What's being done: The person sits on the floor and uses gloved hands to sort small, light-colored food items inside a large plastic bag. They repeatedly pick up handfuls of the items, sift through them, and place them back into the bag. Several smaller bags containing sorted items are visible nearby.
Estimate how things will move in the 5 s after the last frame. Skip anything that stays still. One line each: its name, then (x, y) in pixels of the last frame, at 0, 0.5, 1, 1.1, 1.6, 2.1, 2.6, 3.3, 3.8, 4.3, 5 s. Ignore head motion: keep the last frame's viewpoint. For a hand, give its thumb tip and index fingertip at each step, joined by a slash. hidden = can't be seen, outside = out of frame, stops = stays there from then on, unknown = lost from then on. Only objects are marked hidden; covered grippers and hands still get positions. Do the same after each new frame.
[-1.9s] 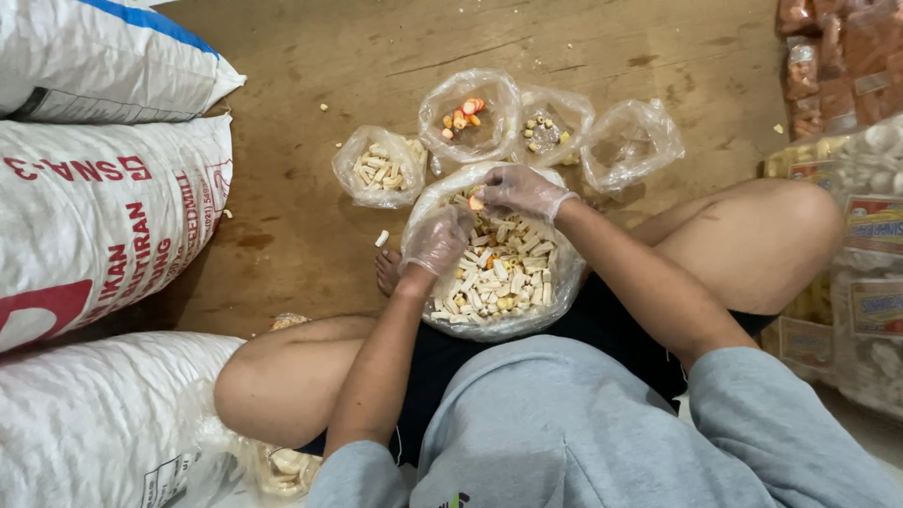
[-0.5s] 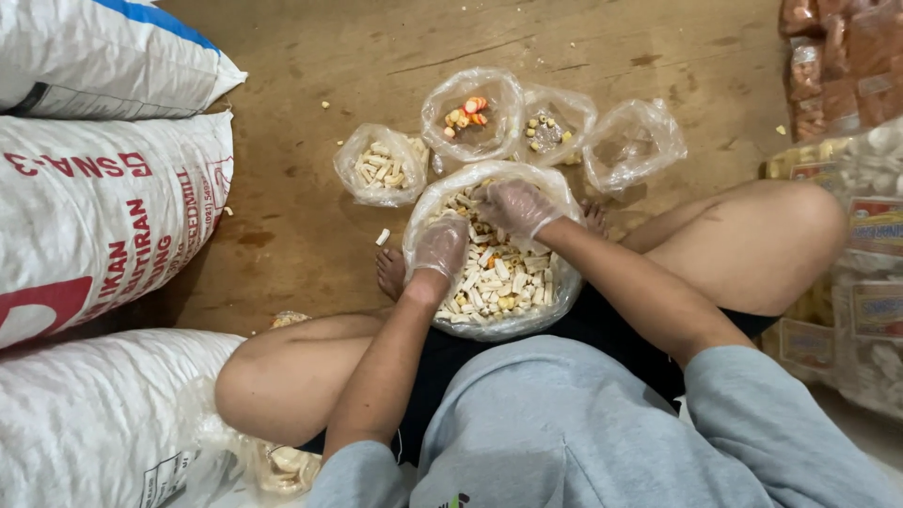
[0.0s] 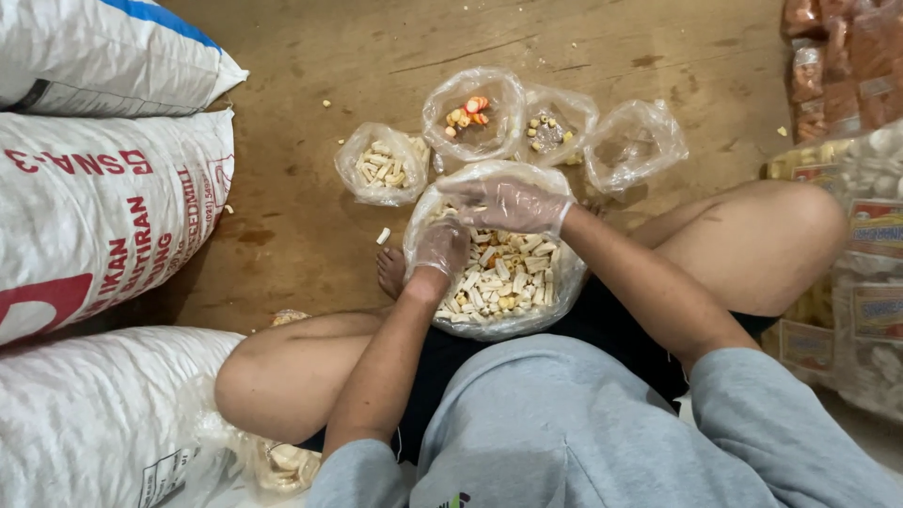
round yellow-green snack piece: hidden hidden hidden hidden hidden hidden hidden hidden (479, 133) (456, 109) (456, 109)
right hand: (462, 217)/(448, 200) (478, 227)/(487, 217) (478, 226)/(492, 226) (480, 222)/(493, 218) (526, 161)/(523, 153) (506, 194)/(506, 190) (485, 198)/(493, 196) (485, 204)/(495, 201) (491, 160)/(491, 149) (501, 206)/(508, 206) (484, 187)/(486, 180)

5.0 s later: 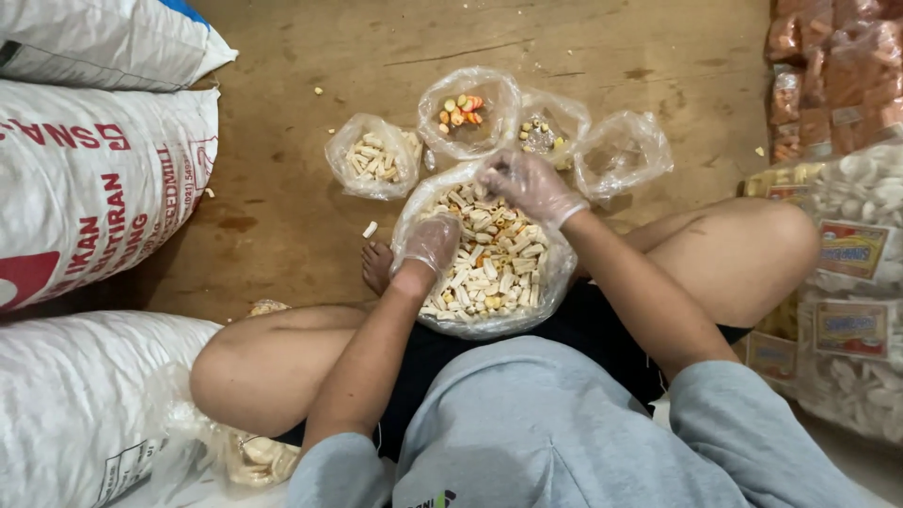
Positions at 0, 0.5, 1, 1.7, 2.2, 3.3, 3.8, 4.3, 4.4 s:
cream snack stick: hidden hidden hidden (456, 212) (432, 189) hidden hidden hidden hidden
left hand: (449, 239)/(449, 233) (448, 235)/(449, 236) (453, 232)/(451, 236) (466, 229)/(463, 212) (435, 197)/(432, 184) (471, 246)/(463, 239) (465, 242)/(460, 241) (466, 218)/(462, 215) (469, 214)/(466, 203)
right hand: (475, 185)/(477, 178) (491, 221)/(493, 219) (457, 203)/(452, 170) (490, 215)/(498, 215) (489, 210)/(494, 193) (484, 214)/(492, 218) (486, 211)/(493, 209) (478, 221)/(492, 210) (481, 218)/(487, 212)

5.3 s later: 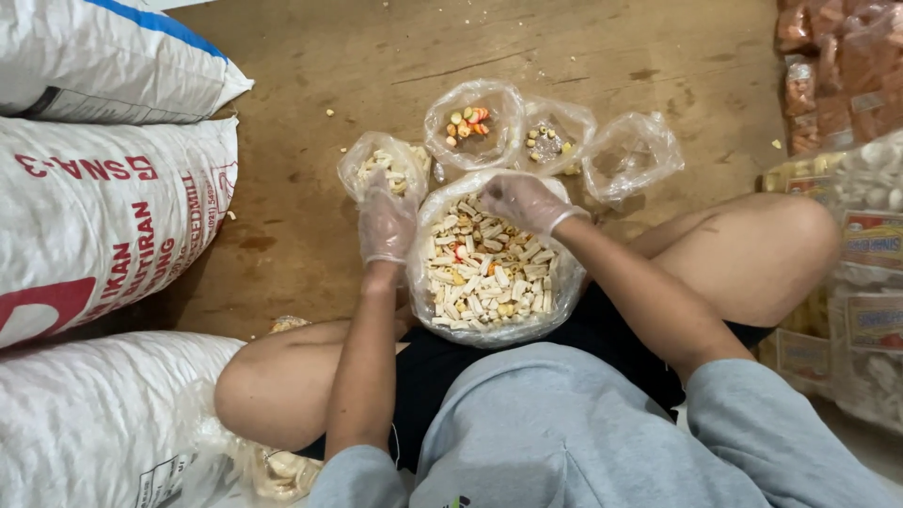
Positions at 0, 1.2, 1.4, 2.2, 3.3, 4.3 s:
cream snack stick: hidden hidden hidden (465, 219) (464, 207) (423, 192)
left hand: (422, 195)/(390, 176) (459, 243)/(452, 244) (466, 252)/(462, 249) (462, 224)/(471, 217) (459, 208)/(461, 205) (414, 180)/(418, 176)
right hand: (478, 214)/(483, 206) (487, 212)/(494, 215) (482, 210)/(493, 214) (480, 217)/(487, 215) (475, 213)/(478, 203) (459, 200)/(464, 176)

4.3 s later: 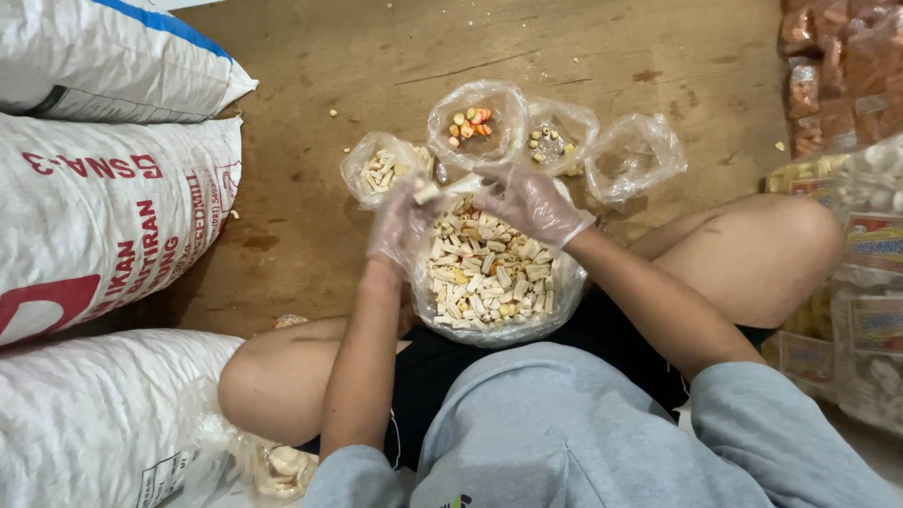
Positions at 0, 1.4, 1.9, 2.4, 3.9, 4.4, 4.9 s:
left hand: (418, 182)/(422, 177) (457, 229)/(454, 233) (408, 181)/(383, 157) (438, 193)/(440, 186) (473, 247)/(466, 244) (451, 211)/(444, 214) (421, 202)/(414, 207)
right hand: (463, 201)/(468, 177) (483, 219)/(492, 217) (476, 214)/(479, 226) (470, 228)/(471, 223) (477, 244)/(485, 237) (477, 213)/(483, 212) (458, 248)/(462, 245)

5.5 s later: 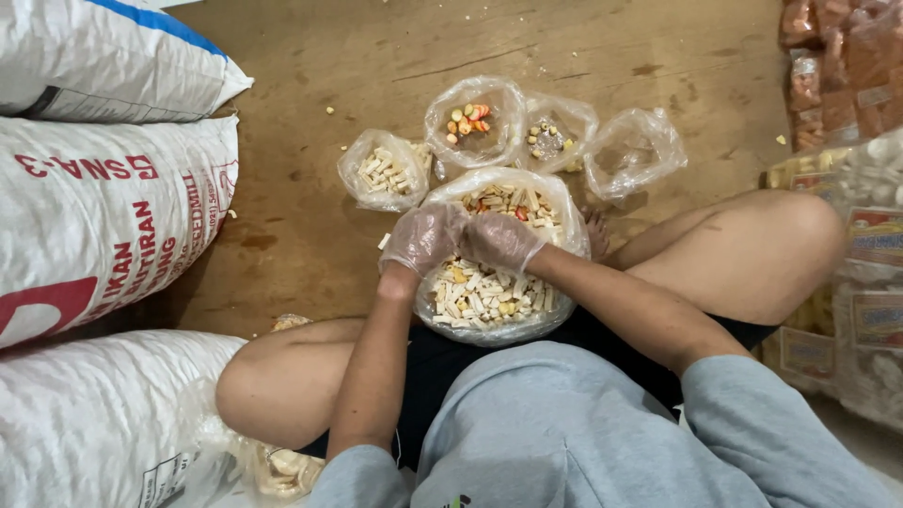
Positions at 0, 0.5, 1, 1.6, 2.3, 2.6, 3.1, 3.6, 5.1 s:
left hand: (465, 225)/(450, 227) (410, 182)/(413, 187) (438, 202)/(433, 203) (486, 294)/(480, 268) (468, 247)/(456, 219) (458, 233)/(459, 213) (457, 233)/(456, 219) (461, 220)/(462, 205) (461, 250)/(457, 237)
right hand: (453, 241)/(458, 235) (460, 205)/(460, 182) (514, 244)/(518, 228) (493, 293)/(479, 257) (473, 255)/(478, 234) (471, 270)/(474, 257) (495, 218)/(500, 211) (469, 265)/(480, 268) (486, 222)/(498, 219)

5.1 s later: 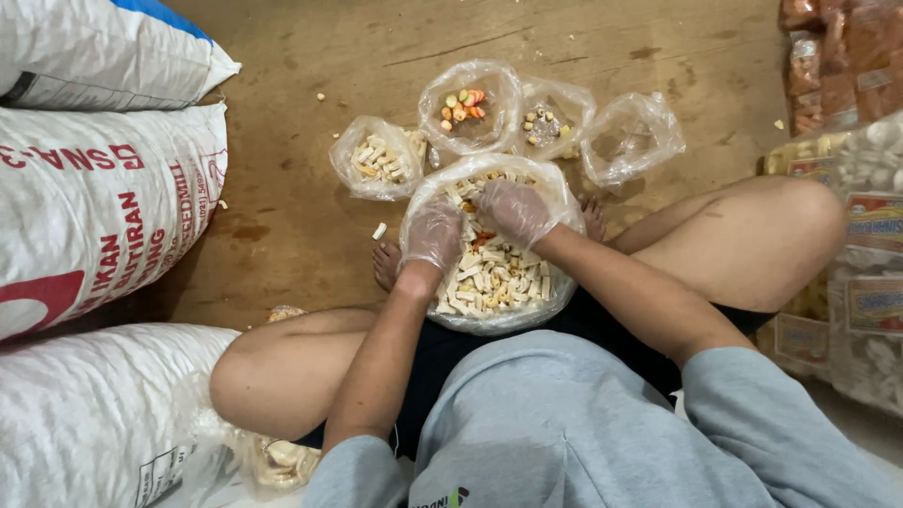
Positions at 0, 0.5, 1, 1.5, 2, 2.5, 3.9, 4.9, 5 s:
round orange snack piece: hidden hidden hidden hidden hidden hidden hidden (471, 198) (475, 155)
left hand: (456, 238)/(451, 225) (471, 247)/(471, 239) (465, 246)/(464, 238) (469, 250)/(465, 242) (460, 235)/(453, 228) (451, 227)/(442, 221) (458, 240)/(454, 242) (450, 233)/(446, 234) (451, 235)/(446, 234)
right hand: (481, 210)/(493, 206) (478, 213)/(489, 211) (473, 212)/(486, 209) (492, 189)/(502, 189) (475, 225)/(477, 215) (485, 215)/(492, 209) (494, 220)/(492, 203) (485, 211)/(480, 203) (484, 175)/(477, 161)

